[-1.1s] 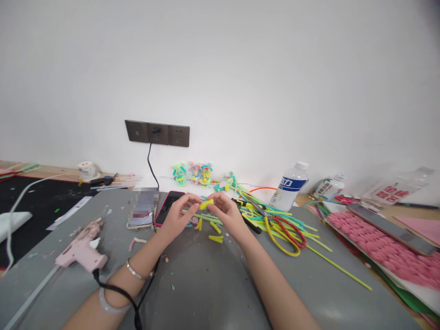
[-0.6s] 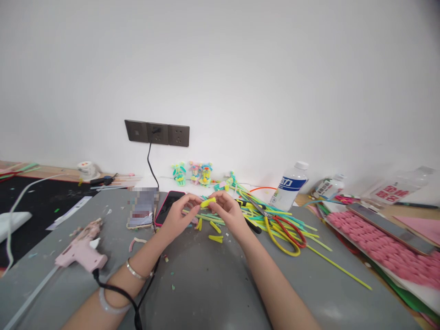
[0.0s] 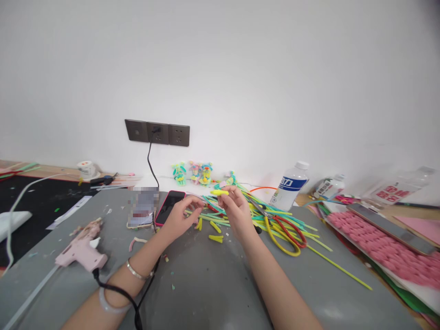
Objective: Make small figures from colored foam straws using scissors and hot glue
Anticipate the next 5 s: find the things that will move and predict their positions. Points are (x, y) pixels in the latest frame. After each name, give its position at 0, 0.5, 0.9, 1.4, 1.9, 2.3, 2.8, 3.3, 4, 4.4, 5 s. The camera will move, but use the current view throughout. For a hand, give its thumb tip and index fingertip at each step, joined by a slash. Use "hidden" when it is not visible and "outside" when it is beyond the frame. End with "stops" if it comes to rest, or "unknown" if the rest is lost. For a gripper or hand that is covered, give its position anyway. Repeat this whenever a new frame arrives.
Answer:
short yellow foam straw piece: (219, 192) (247, 185) (263, 185) (213, 200) (207, 205) (206, 205) (205, 205) (205, 203) (216, 195) stops
left hand: (202, 208)/(204, 208) (201, 208)/(203, 209) (201, 208)/(203, 210) (196, 203)/(194, 204) (205, 209)/(204, 206) (204, 210)/(202, 208) (203, 209)/(202, 208) (202, 208)/(201, 207) (196, 207)/(199, 209) (195, 209)/(197, 211) (195, 209)/(198, 215)
right hand: (223, 193)/(224, 192) (249, 186)/(252, 187) (262, 185)/(267, 187) (213, 201)/(216, 199) (208, 206)/(209, 205) (205, 208)/(206, 201) (203, 206)/(204, 205) (205, 204)/(207, 204) (218, 195)/(220, 196) (217, 195)/(218, 197) (216, 196)/(216, 198)

